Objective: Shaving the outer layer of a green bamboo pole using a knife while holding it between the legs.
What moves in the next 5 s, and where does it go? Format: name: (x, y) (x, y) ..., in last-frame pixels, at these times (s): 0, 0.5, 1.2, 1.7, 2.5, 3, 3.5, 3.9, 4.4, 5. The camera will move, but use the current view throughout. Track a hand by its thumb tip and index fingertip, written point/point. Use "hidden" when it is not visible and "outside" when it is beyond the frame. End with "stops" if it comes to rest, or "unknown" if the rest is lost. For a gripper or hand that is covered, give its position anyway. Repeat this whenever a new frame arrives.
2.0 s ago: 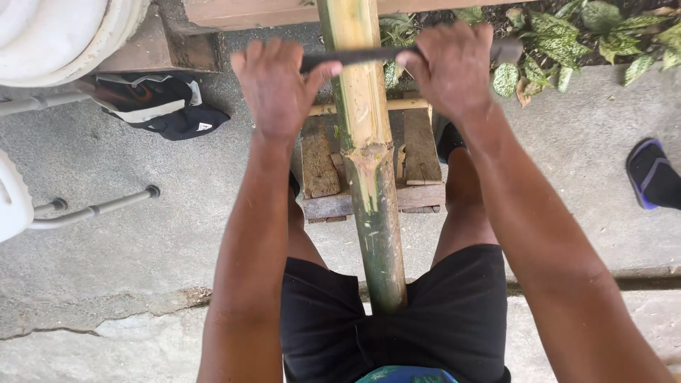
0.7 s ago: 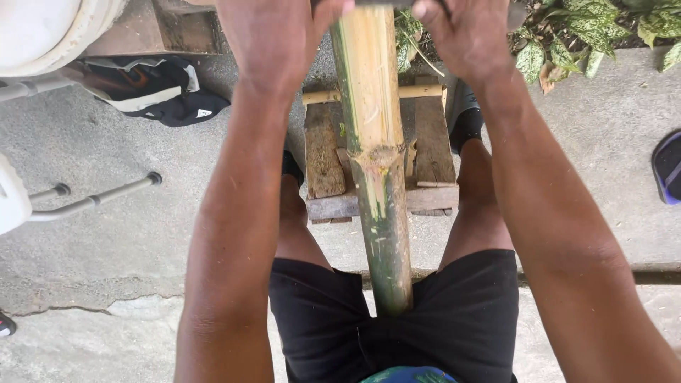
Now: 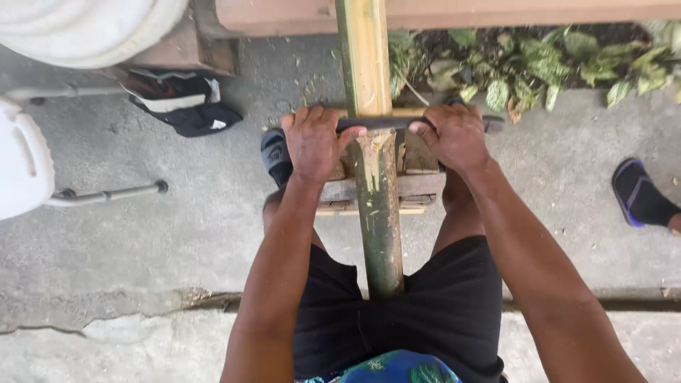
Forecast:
long dark-bladed knife: (392, 122) (393, 190) (388, 151) (388, 118) (386, 142) (387, 122) (384, 132) (385, 142) (384, 149) (382, 170)
left hand: (365, 133)/(340, 118) (345, 208)/(332, 200) (337, 166)/(325, 158) (340, 146)/(327, 140) (335, 162)/(325, 156) (342, 138)/(329, 134) (330, 145)/(320, 146) (335, 152)/(323, 151) (332, 163)/(325, 159) (330, 183)/(321, 178)
right hand: (410, 125)/(429, 122) (428, 173)/(439, 161) (435, 100)/(439, 124) (436, 69)/(443, 98) (434, 99)/(440, 127) (437, 82)/(440, 104) (438, 83)/(439, 107) (436, 99)/(441, 124) (434, 111)/(440, 133) (433, 122)/(442, 146)

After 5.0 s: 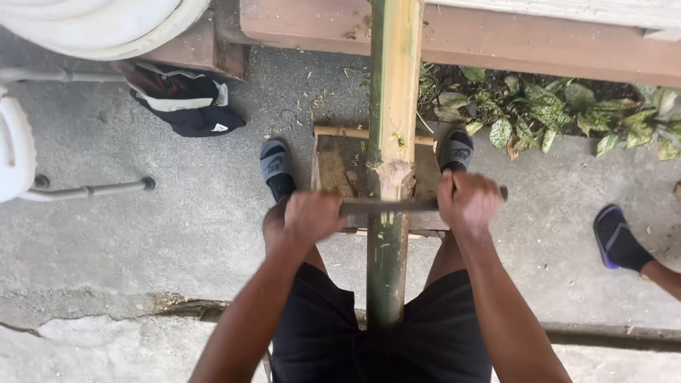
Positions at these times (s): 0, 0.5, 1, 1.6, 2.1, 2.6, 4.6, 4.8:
long dark-bladed knife: (396, 206) (394, 225) (393, 212) (399, 142) (406, 30) (407, 27) (394, 61) (395, 119)
left hand: (341, 213)/(332, 207) (343, 228)/(331, 224) (339, 212)/(332, 203) (340, 152)/(330, 154) (350, 41)/(340, 33) (346, 35)/(331, 34) (336, 79)/(329, 80) (338, 130)/(332, 132)
right hand: (452, 166)/(457, 189) (447, 185)/(452, 210) (447, 168)/(454, 191) (466, 99)/(471, 126) unknown

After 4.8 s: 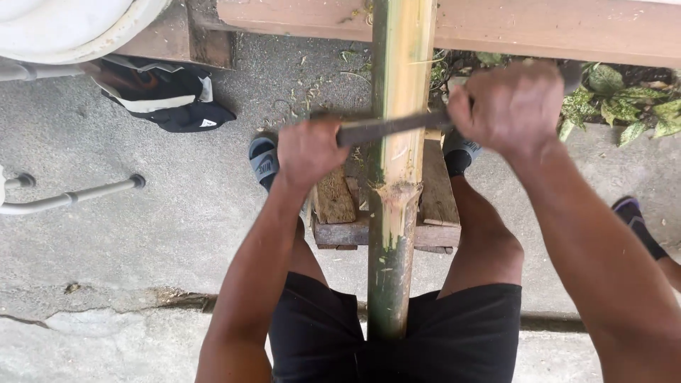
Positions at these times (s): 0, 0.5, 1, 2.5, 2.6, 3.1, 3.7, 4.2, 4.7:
long dark-bladed knife: (410, 122) (412, 50) (407, 19) (419, 211) (418, 253) (415, 220) (414, 236) (415, 223) (423, 139)
left hand: (341, 132)/(335, 134) (341, 70)/(332, 72) (343, 19)/(330, 23) (354, 214)/(348, 207) (357, 249)/(352, 251) (354, 221)/(347, 221) (353, 241)/(347, 240) (359, 226)/(349, 225) (361, 148)/(356, 146)
right hand: (465, 73)/(496, 111) (495, 22)/(502, 41) (505, 14)/(501, 31) (470, 194)/(480, 211) (465, 235)/(475, 252) (461, 197)/(473, 218) (464, 213)/(469, 224) (466, 196)/(470, 208) (486, 113)/(488, 129)

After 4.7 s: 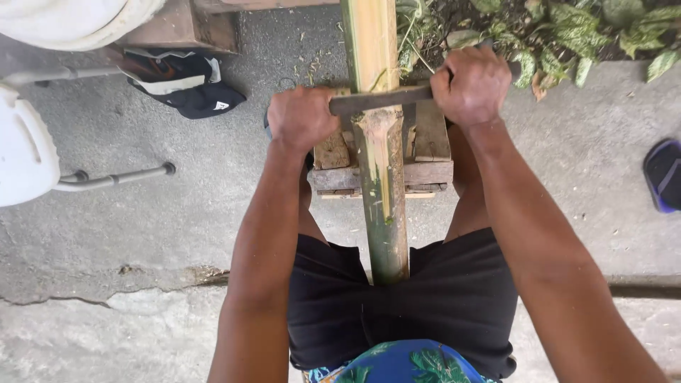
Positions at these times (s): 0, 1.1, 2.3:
long dark-bladed knife: (392, 98) (376, 60) (382, 116)
left hand: (332, 113)/(329, 112) (310, 71)/(305, 67) (323, 147)/(303, 117)

